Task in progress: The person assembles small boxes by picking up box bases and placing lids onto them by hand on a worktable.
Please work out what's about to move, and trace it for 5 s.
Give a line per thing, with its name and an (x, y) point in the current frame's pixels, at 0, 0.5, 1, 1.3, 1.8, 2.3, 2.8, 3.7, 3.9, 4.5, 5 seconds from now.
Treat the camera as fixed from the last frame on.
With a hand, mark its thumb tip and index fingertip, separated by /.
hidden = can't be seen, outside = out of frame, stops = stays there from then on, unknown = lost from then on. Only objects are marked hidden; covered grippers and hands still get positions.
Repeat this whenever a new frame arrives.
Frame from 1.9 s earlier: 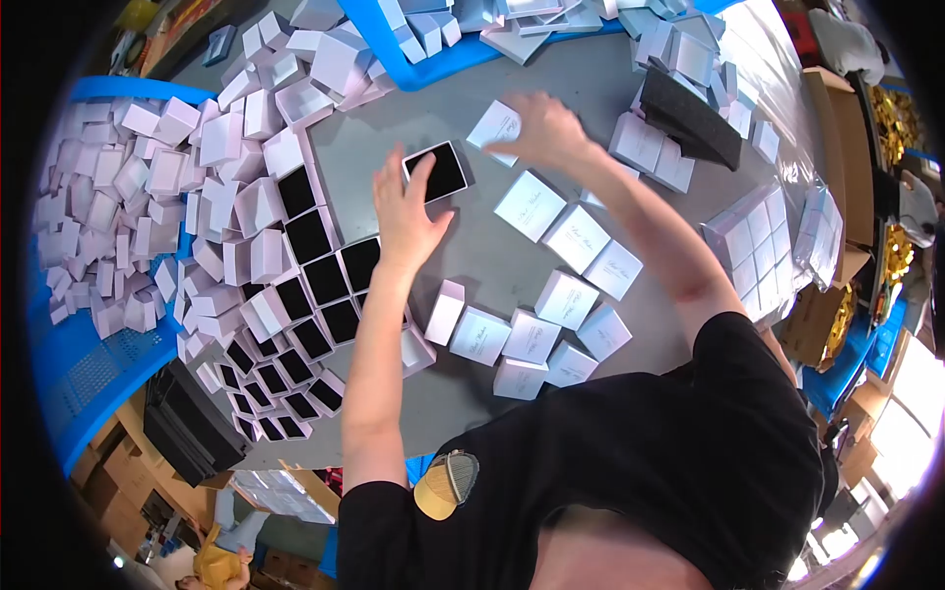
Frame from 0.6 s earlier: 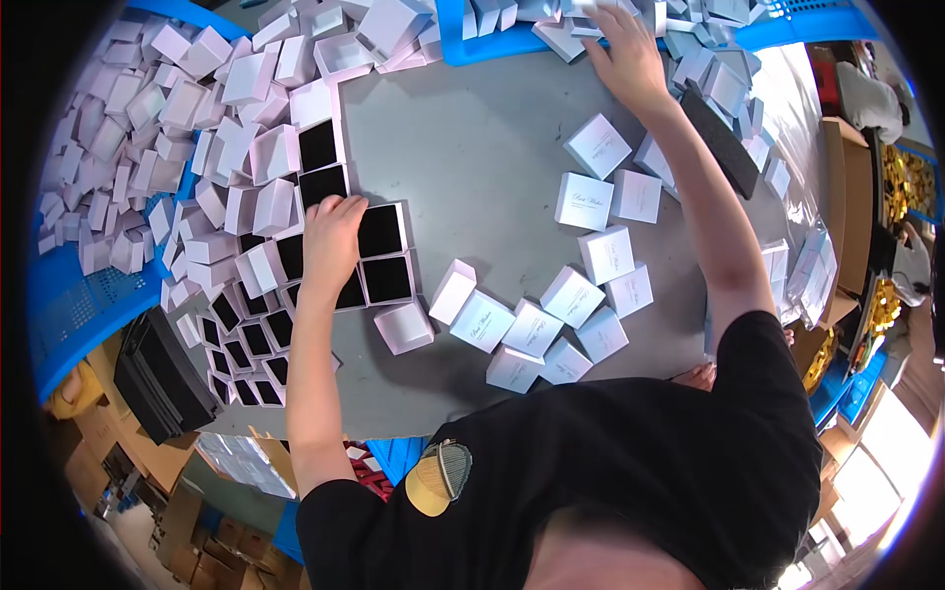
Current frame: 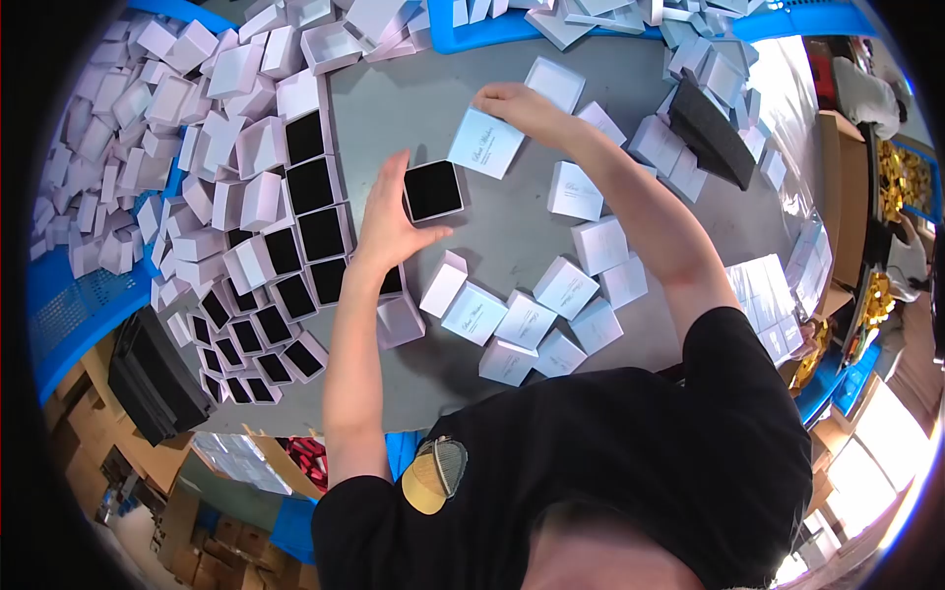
pale blue printed lid: (486, 143) (450, 139) (440, 168) (448, 184) (488, 185) (594, 221) stops
box base with black insert: (390, 280) (390, 280) (390, 280) (390, 280) (390, 280) (381, 292) (436, 197) hidden hidden hidden hidden
pale blue printed lid: (554, 84) (554, 84) (554, 84) (554, 84) (554, 84) (506, 90) (487, 110) (451, 183) (549, 181) stops
box base with black insert: (329, 280) (329, 280) (329, 280) (329, 280) (329, 280) (329, 280) (329, 280) (329, 280) (329, 280) (407, 247) (419, 220)
pale blue printed lid: hidden hidden hidden hidden hidden hidden hidden hidden hidden (442, 159) (442, 135)
left hand: (440, 217)/(408, 150) (442, 218)/(409, 152) (447, 216)/(408, 153) (449, 211)/(407, 151) (429, 217)/(417, 170) (359, 279)/(382, 243) (448, 208)/(413, 149) (413, 230)/(372, 177) (333, 322)/(329, 294) (413, 271)/(413, 263) (420, 248)/(389, 196)
right hand: (475, 104)/(472, 111) (458, 135)/(433, 114) (464, 193)/(428, 156) (472, 210)/(436, 183) (507, 218)/(483, 188) (500, 117)/(502, 99) (490, 137)/(482, 87) (475, 207)/(436, 177) (534, 171)/(531, 147) (450, 150)/(444, 127) (452, 175)/(435, 116)

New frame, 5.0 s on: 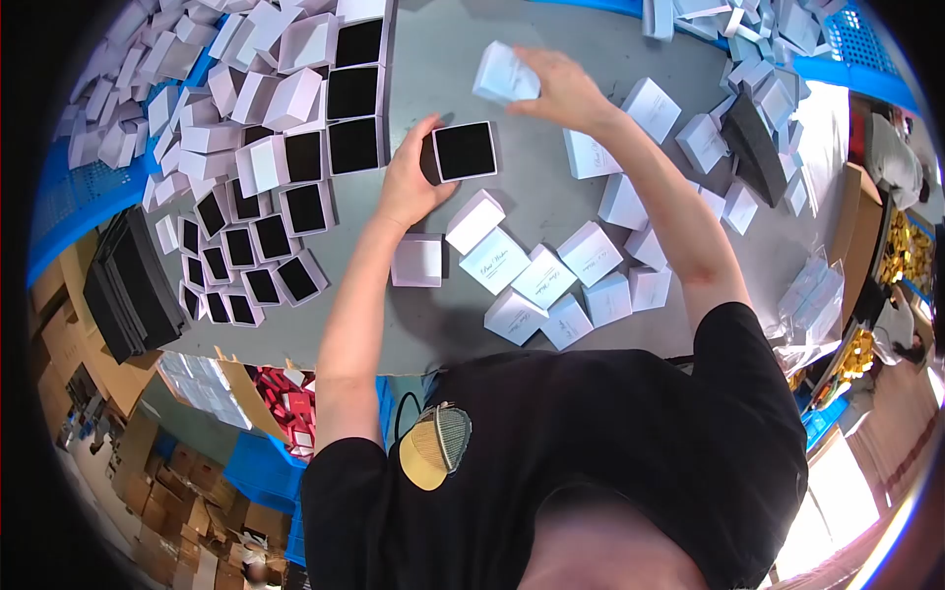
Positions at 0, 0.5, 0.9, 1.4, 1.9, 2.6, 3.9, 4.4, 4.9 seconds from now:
box base with black insert: (464, 150) (445, 152) hidden hidden hidden hidden hidden hidden hidden
pale blue printed lid: (505, 74) (470, 148) (474, 148) (498, 142) (498, 142) (530, 131) (532, 236) (566, 243) (566, 243)
empty pale pink box base: (474, 220) (474, 220) (479, 218) (202, 97) hidden hidden hidden hidden hidden
empty pale pink box base: (418, 260) (418, 260) (418, 260) (418, 260) (256, 172) hidden hidden hidden hidden
box base with black insert: (306, 208) (306, 208) (306, 208) (306, 208) (306, 208) (502, 184) (529, 188) stops
box base with black insert: (272, 236) (272, 236) (272, 236) (272, 236) (272, 236) (451, 212) hidden hidden (458, 211)
box base with black insert: (239, 246) (239, 246) (239, 246) (239, 246) (239, 246) (402, 220) hidden hidden (414, 239)
box base with black insert: (297, 279) (297, 279) (297, 279) (297, 279) (297, 279) (446, 264) (455, 268) stops
box base with black insert: (261, 286) (261, 286) (261, 286) (261, 286) (261, 286) (402, 273) (406, 290) stops
box base with black insert: hidden hidden hidden hidden (248, 302) (366, 314) (374, 326) stops
box base with black insert: hidden hidden hidden hidden (222, 257) (350, 240) hidden (347, 238) (347, 238)
box base with black insert: hidden hidden hidden hidden (195, 271) (301, 237) hidden (306, 224) (306, 224)
box base with black insert: hidden hidden hidden hidden (188, 303) (272, 272) hidden (281, 259) (281, 259)
box base with black insert: hidden hidden hidden hidden (218, 305) (322, 285) hidden (317, 283) (317, 283)
left hand: (457, 180)/(439, 118) (463, 176)/(436, 109) (487, 252)/(467, 195) (162, 136)/(180, 133) (191, 316)/(173, 314) (319, 260)/(289, 240) (500, 210)/(518, 182) (502, 223)/(514, 187) (500, 116)/(498, 87)
right hand: (508, 113)/(506, 52) (491, 179)/(455, 146) (489, 180)/(459, 147) (493, 235)/(477, 205) (260, 225)/(245, 141) (544, 155)/(523, 129) (518, 332)/(524, 298) (602, 215)/(612, 183) (698, 45)/(708, 30)

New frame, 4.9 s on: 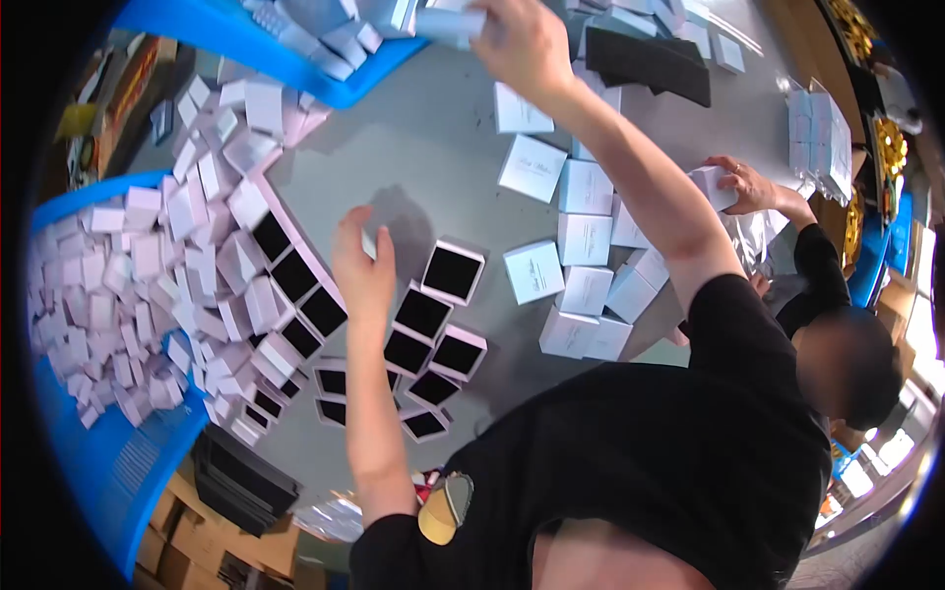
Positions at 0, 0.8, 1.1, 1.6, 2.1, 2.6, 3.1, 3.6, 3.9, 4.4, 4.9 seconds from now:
box base with black insert: (453, 273) (440, 242) (413, 245) hidden hidden hidden hidden hidden hidden hidden hidden
pale blue printed lid: (447, 25) (389, 328) (376, 343) (383, 315) (380, 348) stops
box base with black insert: (422, 313) (422, 313) (422, 313) (422, 313) (419, 313) (395, 279) (378, 280) (390, 283) hidden hidden hidden
pale blue printed lid: hidden hidden hidden hidden (453, 29) (392, 192) (396, 266) (412, 263) (414, 261) (531, 222) (531, 222)
box base with black insert: (405, 351) (405, 351) (405, 351) (405, 351) (405, 351) (405, 351) (405, 351) (405, 351) (405, 351) (399, 347) (400, 294)
pale blue printed lid: hidden hidden hidden hidden hidden hidden (440, 27) (440, 27) (440, 27) (453, 21) (395, 191)
left hand: (391, 231)/(373, 210) (437, 254)/(383, 199) (440, 254)/(390, 201) (418, 318)/(368, 279) (436, 334)/(382, 304) (398, 299)/(363, 263) (409, 283)/(346, 253) (416, 291)/(364, 246) (395, 345)/(350, 313) (410, 374)/(369, 343) (405, 320)/(376, 279)
right hand: (476, 30)/(469, 10) (446, 242)/(414, 192) (457, 257)/(418, 222) (464, 249)/(447, 207) (449, 67)/(446, 38) (407, 215)/(375, 179) (420, 284)/(367, 276) (436, 284)/(385, 271) (438, 275)/(396, 259) (477, 40)/(463, 28) (379, 153)/(379, 134)

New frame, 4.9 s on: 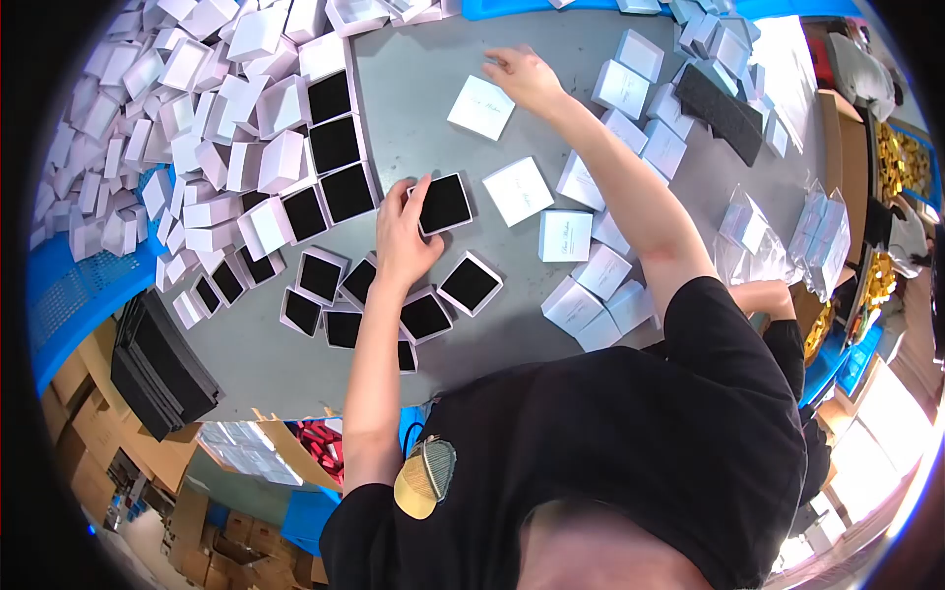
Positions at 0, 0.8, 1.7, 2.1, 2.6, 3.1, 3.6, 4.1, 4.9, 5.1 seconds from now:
box base with black insert: (442, 204) (417, 206) hidden hidden hidden hidden hidden hidden hidden hidden
pale blue printed lid: (481, 108) (437, 202) (533, 178) stops
box base with black insert: (470, 283) (470, 283) (466, 236) (455, 209) (436, 191) hidden hidden hidden hidden hidden
pale blue printed lid: hidden hidden outside (451, 161) (446, 208) (464, 209) stops
left hand: (432, 233)/(429, 177) (443, 217)/(398, 164) (456, 266)/(448, 208) (448, 229)/(411, 170) (453, 240)/(428, 178) (464, 249)/(458, 178) unknown
right hand: (483, 70)/(485, 56) (462, 219)/(425, 182) outside (474, 181)/(445, 136) (480, 223)/(446, 213) (501, 314)/(495, 288) (506, 396)/(506, 384) (532, 379)/(532, 368) (555, 380)/(562, 354) (562, 373)/(575, 347)

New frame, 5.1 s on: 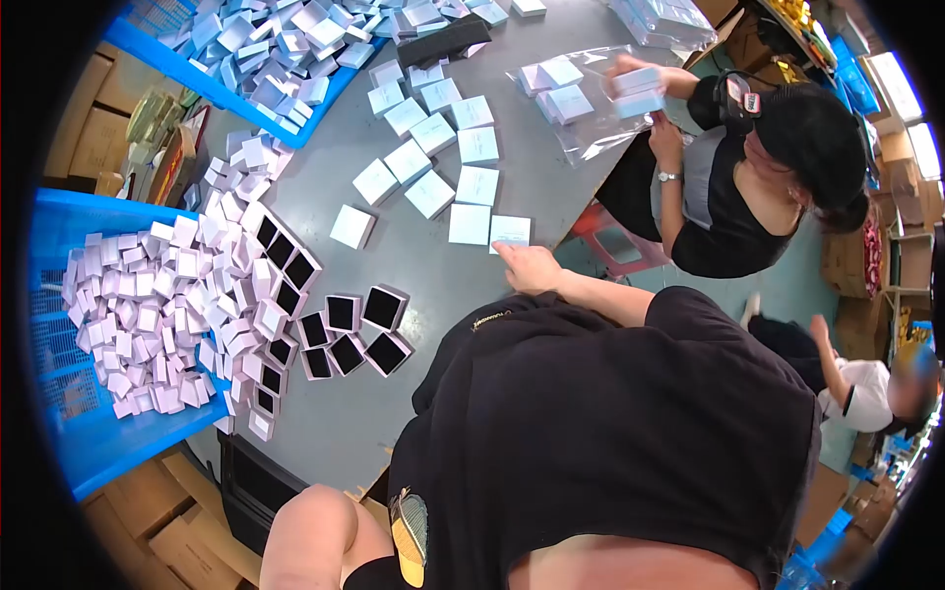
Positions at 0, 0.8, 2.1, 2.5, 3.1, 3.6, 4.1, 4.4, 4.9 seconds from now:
pale blue printed lid: (433, 134) (433, 134) (433, 134) (433, 134) (431, 131) (454, 127) (462, 122) stops
closed pale blue box: (509, 233) (519, 240) (563, 176) (563, 176) (563, 176) hidden hidden hidden hidden
closed pale blue box: (470, 224) (478, 246) (523, 183) (523, 183) hidden hidden hidden hidden hidden
right hand: (509, 274)/(496, 247) (514, 264)/(480, 256) (451, 188)/(451, 159) (468, 192)/(469, 164) (436, 153)/(427, 129) (457, 148)/(456, 124) (466, 146)/(465, 118) (456, 145)/(457, 119) (449, 225)/(429, 186)

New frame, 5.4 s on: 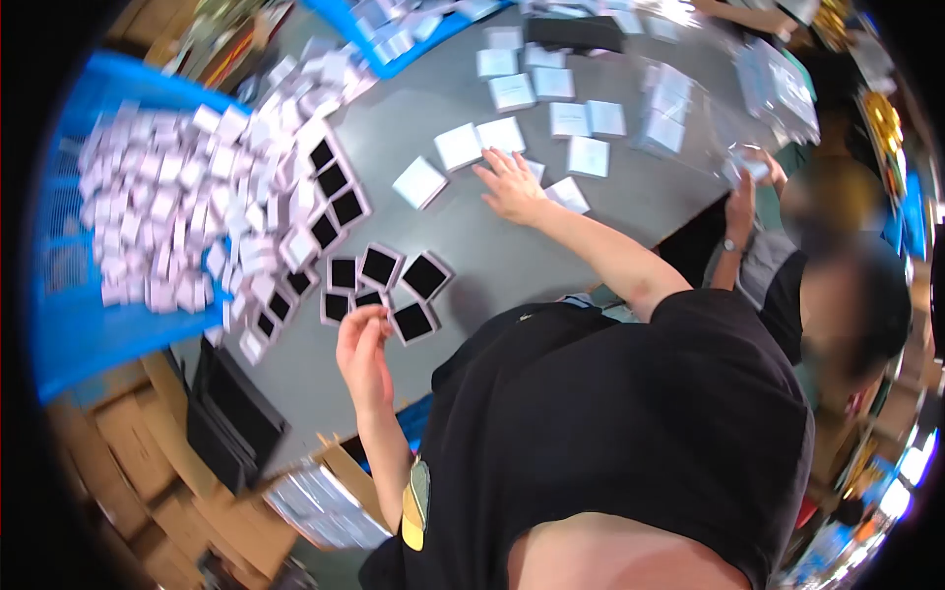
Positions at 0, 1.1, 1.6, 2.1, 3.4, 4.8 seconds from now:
left hand: (375, 321)/(375, 309) (423, 98)/(405, 78) (418, 3)/outside outside (361, 286)/(348, 268) (422, 303)/(399, 267)
right hand: (485, 197)/(476, 168) (416, 3)/(422, 6) outside outside (416, 123)/(413, 106) (443, 230)/(440, 215)

